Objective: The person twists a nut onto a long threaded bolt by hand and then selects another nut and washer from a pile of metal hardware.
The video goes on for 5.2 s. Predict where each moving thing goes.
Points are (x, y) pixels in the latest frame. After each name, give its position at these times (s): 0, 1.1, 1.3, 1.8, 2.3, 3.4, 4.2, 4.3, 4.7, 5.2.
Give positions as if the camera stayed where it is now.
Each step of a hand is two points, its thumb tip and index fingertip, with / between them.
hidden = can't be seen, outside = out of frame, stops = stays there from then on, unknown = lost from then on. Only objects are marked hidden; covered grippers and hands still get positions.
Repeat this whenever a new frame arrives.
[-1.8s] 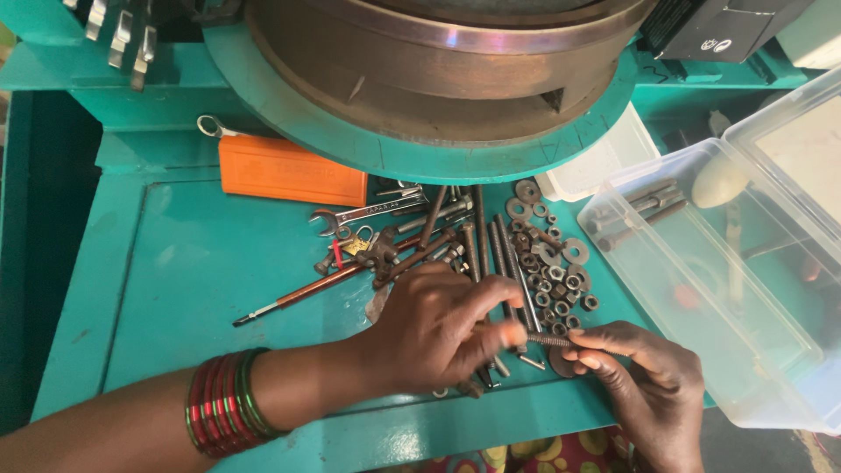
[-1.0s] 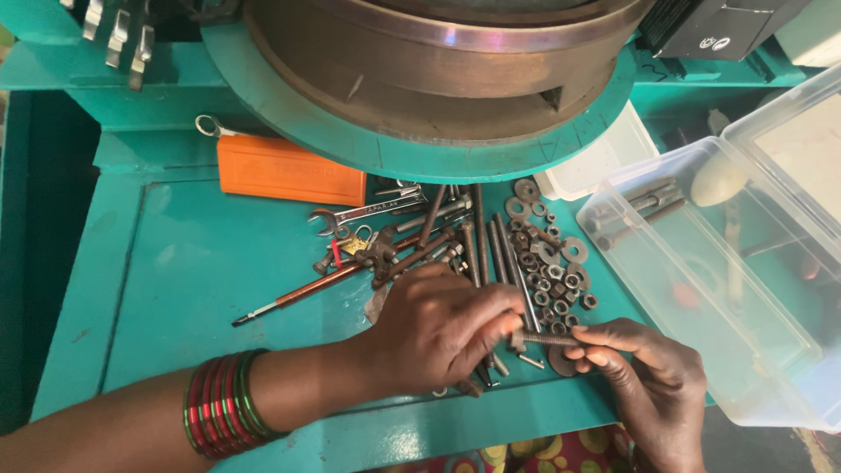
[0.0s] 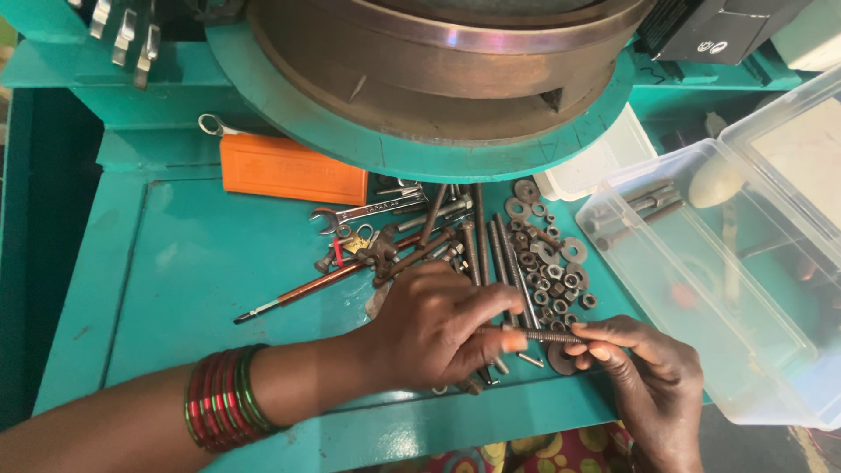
left hand: (524, 350)/(516, 309) (520, 370)/(524, 314) (524, 348)/(511, 319) (519, 353)/(498, 324) (520, 355)/(488, 329) (521, 347)/(503, 321) (516, 352)/(517, 303) (517, 341)/(509, 314) (521, 366)/(515, 299) (521, 345)/(513, 311)

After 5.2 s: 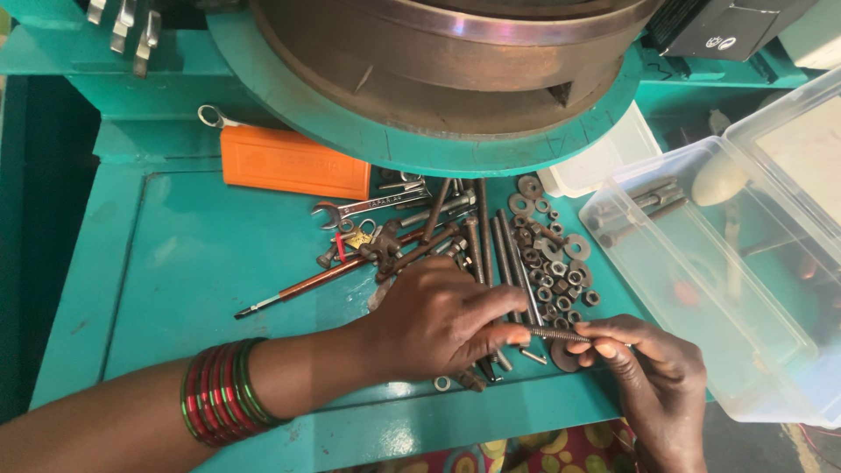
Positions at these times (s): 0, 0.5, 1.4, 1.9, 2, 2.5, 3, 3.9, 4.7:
left hand: (524, 344)/(516, 310) (522, 351)/(499, 325) (519, 360)/(515, 310) (516, 352)/(516, 311) (520, 363)/(522, 309) (517, 360)/(516, 310) (519, 352)/(515, 312) (522, 346)/(519, 299) (520, 348)/(519, 314)

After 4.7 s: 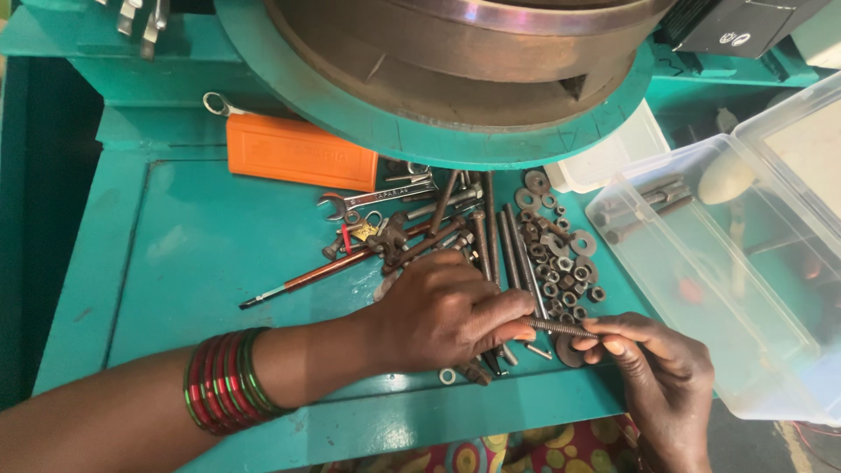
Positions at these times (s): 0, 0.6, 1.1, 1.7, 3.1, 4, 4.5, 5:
rusty hex nut: (496, 320) (494, 321) (496, 318) (498, 314) hidden (510, 308) stops
left hand: (524, 344)/(523, 311) (525, 345)/(521, 301) (525, 338)/(524, 310) (529, 343)/(524, 292) (531, 315)/(517, 297) (532, 331)/(526, 285) (532, 331)/(527, 289) (532, 330)/(530, 291)
right hand: (603, 337)/(593, 322) (601, 336)/(592, 323) (603, 336)/(592, 321) (610, 336)/(602, 324) (636, 337)/(625, 334) (637, 337)/(625, 332) stops

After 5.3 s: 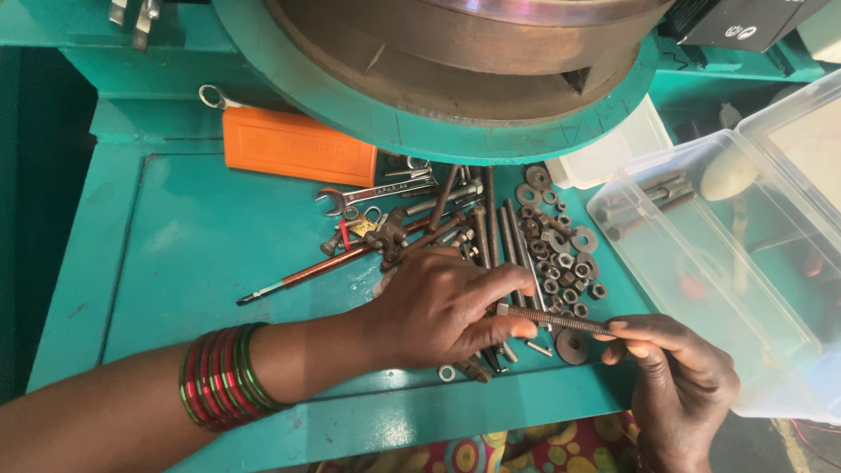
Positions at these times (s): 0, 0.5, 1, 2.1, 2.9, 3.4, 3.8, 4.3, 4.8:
long rusty threaded bolt: (549, 318) (548, 318) (547, 318) (555, 322) (559, 325) (580, 320) (584, 323) (583, 325) (585, 330)
rusty hex nut: (503, 310) (503, 309) hidden hidden (507, 315) (526, 312) (524, 316) (522, 318) (519, 325)
left hand: (525, 333)/(520, 293) (526, 326)/(512, 295) (527, 310)/(520, 298) (530, 308)/(529, 288) (537, 341)/(534, 277) (530, 337)/(526, 301) (532, 343)/(535, 303) (528, 345)/(537, 298) (529, 350)/(542, 311)
right hand: (633, 333)/(624, 325) (634, 335)/(623, 330) (629, 334)/(620, 324) (646, 337)/(633, 336) (653, 337)/(639, 334) (679, 333)/(657, 329) stops

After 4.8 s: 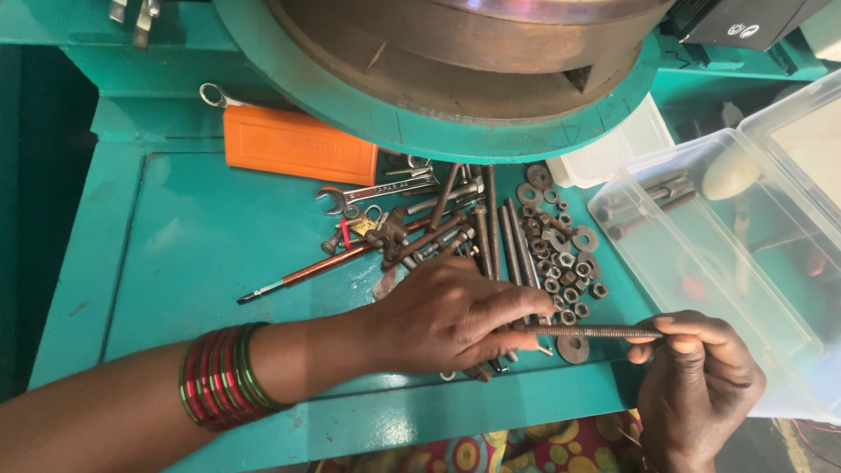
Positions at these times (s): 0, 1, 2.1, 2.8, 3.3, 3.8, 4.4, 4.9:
long rusty threaded bolt: (586, 331) (586, 329) (586, 336) (578, 339) (556, 356) (587, 382) (711, 230) (684, 209)
rusty hex nut: (520, 326) (519, 323) (516, 329) hidden hidden hidden (678, 233) hidden
left hand: (530, 351)/(543, 312) (526, 353)/(542, 306) (532, 352)/(552, 313) (532, 373)/(552, 346) (530, 399)/(553, 369) (532, 415)/(571, 398) (521, 385)/(565, 386) (523, 385)/(567, 385)
right hand: (683, 335)/(659, 331) (687, 339)/(663, 332) (687, 350)/(664, 347) (615, 338)/(615, 329) (556, 364)/(565, 340) (594, 387)/(599, 364) (734, 239)/(724, 217) (715, 221)/(689, 203)

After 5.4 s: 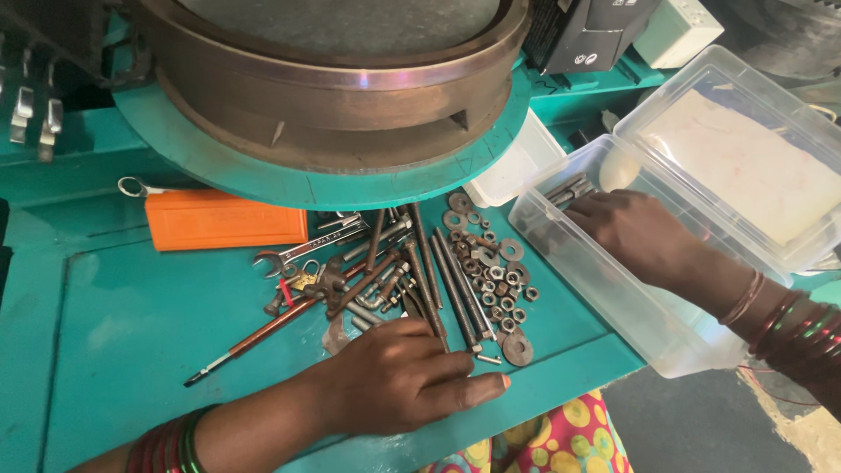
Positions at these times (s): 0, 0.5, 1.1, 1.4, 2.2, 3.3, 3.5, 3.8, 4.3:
long rusty threaded bolt: (582, 211) (582, 217) (572, 229) stops
long hex-head bolt: (426, 294) (426, 294) (426, 294) (426, 294) hidden (433, 285) (427, 301) (424, 315) (441, 337)
left hand: (467, 395)/(502, 385) (464, 390)/(499, 383) (456, 347)/(473, 329) (423, 290)/(436, 269) (478, 278)/(524, 242) (443, 326)/(425, 252) (426, 322)/(391, 243) (423, 328)/(390, 273) (440, 351)/(438, 322)
right hand: (587, 237)/(562, 214) (601, 214)/(589, 206) (541, 318)/(539, 295) (474, 337)/(471, 314) (457, 361)/(456, 328) (464, 366)/(464, 350) (444, 381)/(449, 369) (495, 349)/(487, 329) (498, 340)/(497, 323)

